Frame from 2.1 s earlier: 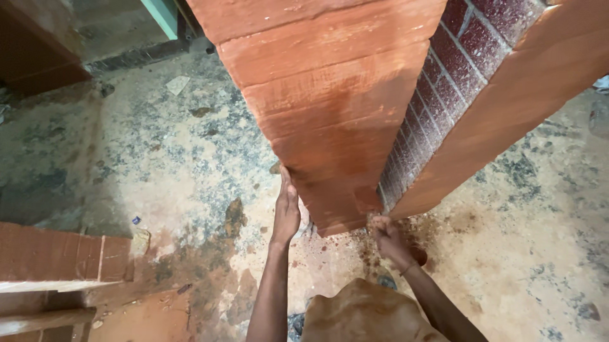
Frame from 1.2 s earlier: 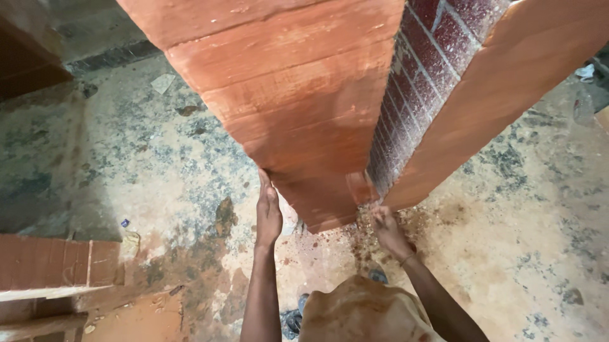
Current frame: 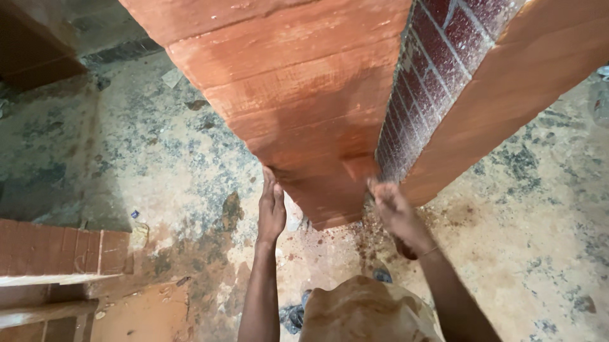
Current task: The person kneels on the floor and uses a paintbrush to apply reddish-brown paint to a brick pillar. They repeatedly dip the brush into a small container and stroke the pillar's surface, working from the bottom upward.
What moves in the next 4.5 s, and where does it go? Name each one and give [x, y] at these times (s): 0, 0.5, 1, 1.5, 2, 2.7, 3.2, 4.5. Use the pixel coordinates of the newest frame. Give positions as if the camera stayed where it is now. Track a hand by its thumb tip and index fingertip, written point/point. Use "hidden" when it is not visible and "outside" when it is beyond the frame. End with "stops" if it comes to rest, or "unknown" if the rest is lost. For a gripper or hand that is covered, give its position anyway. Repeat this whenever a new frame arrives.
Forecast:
wide paintbrush with wooden handle: [364, 173] [349, 144] [329, 174] [304, 154] [305, 173] [308, 209] [311, 99] [370, 163]
left hand: [278, 184]/[267, 168] [278, 186]/[268, 169] [279, 188]/[269, 168] [278, 191]/[270, 169] [275, 192]/[271, 172] [263, 192]/[268, 179] [265, 190]/[263, 169] [288, 180]/[268, 154]
right hand: [375, 202]/[375, 197] [358, 183]/[360, 178] [344, 208]/[343, 201] [319, 193]/[320, 188] [329, 204]/[325, 197] [315, 230]/[312, 225] [335, 184]/[334, 161] [378, 201]/[378, 191]

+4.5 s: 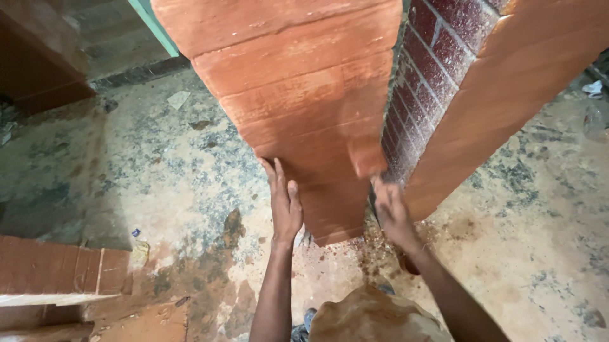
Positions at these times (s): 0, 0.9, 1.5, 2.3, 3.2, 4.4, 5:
wide paintbrush with wooden handle: [370, 166] [354, 112] [357, 163] [362, 211] [348, 184] [311, 167] [346, 202]
left hand: [294, 180]/[275, 157] [291, 181]/[280, 159] [297, 181]/[287, 162] [303, 177]/[293, 161] [296, 183]/[294, 175] [312, 191]/[325, 193] [346, 213]/[356, 228]
right hand: [379, 202]/[379, 193] [365, 162]/[367, 152] [374, 200]/[368, 191] [364, 229]/[365, 218] [354, 213]/[357, 201] [368, 114]/[361, 96] [367, 119]/[361, 102]

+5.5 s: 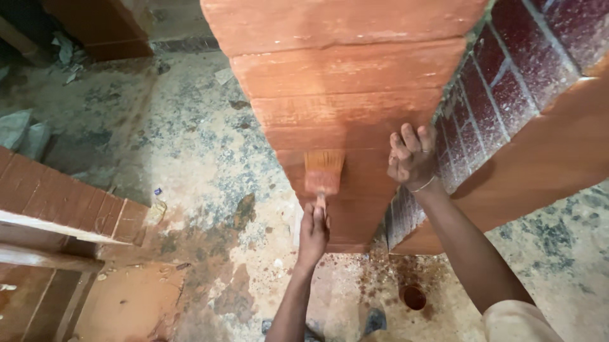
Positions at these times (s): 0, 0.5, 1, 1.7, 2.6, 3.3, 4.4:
wide paintbrush with wooden handle: [323, 183] [309, 201] [300, 204] [402, 233] [372, 226] [400, 219] [292, 197]
left hand: [319, 208]/[326, 208] [304, 227]/[308, 211] [297, 227]/[298, 214] [397, 254]/[402, 240] [373, 249]/[374, 234] [387, 249]/[384, 226] [304, 229]/[292, 208]
right hand: [396, 150]/[393, 135] [407, 150]/[410, 136] [406, 155]/[408, 140] [408, 149]/[410, 134] [402, 152]/[405, 137] stops

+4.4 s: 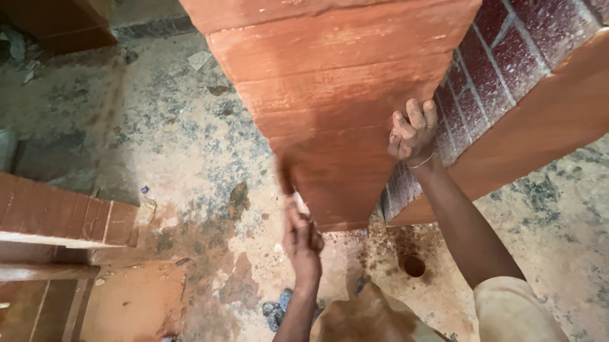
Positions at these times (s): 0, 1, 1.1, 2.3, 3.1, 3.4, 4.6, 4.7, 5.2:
wide paintbrush with wooden handle: [286, 184] [226, 174] [266, 154] [397, 154] [370, 181] [330, 172] [266, 178] [237, 185] [409, 171]
left hand: [302, 217]/[287, 196] [261, 208]/[243, 187] [291, 196]/[270, 173] [353, 204]/[356, 172] [360, 224]/[356, 192] [323, 212]/[322, 187] [283, 214]/[269, 193] [262, 214]/[244, 199] [398, 207]/[405, 189]
right hand: [398, 129]/[397, 113] [395, 129]/[394, 113] [395, 129]/[394, 114] [395, 128]/[397, 116] [396, 130]/[397, 114] [396, 128]/[396, 113] [408, 86]/[396, 67] [406, 91]/[396, 70] [400, 90]/[390, 69]

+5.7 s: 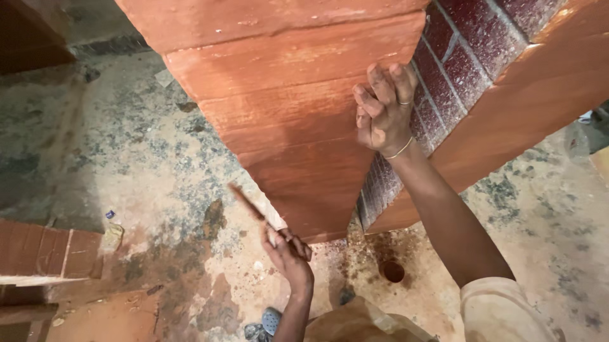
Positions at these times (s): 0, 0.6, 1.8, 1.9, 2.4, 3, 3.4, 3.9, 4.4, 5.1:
wide paintbrush with wooden handle: [254, 211] [313, 199] [250, 222] [264, 212] [301, 205] [357, 198] [260, 216] [354, 192] [252, 196] [218, 200]
left hand: [277, 236]/[264, 223] [311, 227]/[312, 211] [265, 239]/[254, 230] [280, 234]/[269, 223] [307, 229]/[305, 215] [343, 231]/[339, 212] [278, 236]/[265, 224] [345, 228]/[344, 206] [282, 221]/[264, 205] [254, 221]/[233, 207]

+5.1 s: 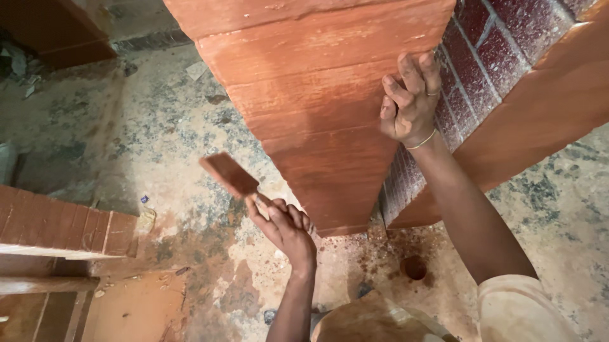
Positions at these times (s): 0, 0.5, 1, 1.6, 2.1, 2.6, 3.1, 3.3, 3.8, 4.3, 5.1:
wide paintbrush with wooden handle: [241, 184] [367, 164] [267, 154] [332, 158] [436, 132] [306, 172] [416, 162] [318, 193] [443, 182] [333, 183] [319, 193]
left hand: [275, 206]/[255, 192] [351, 208]/[351, 183] [291, 191]/[271, 168] [325, 199]/[328, 181] [292, 158]/[295, 139] [264, 102]/[272, 85] [260, 101]/[268, 85] stops
right hand: [389, 97]/[383, 77] [386, 94]/[382, 73] [385, 99]/[384, 78] [376, 173]/[375, 157] [425, 159]/[430, 144] [325, 202]/[320, 187] [404, 193]/[409, 182] [325, 217]/[326, 203] [420, 204]/[430, 192] [346, 207]/[340, 199] [330, 219]/[327, 205]

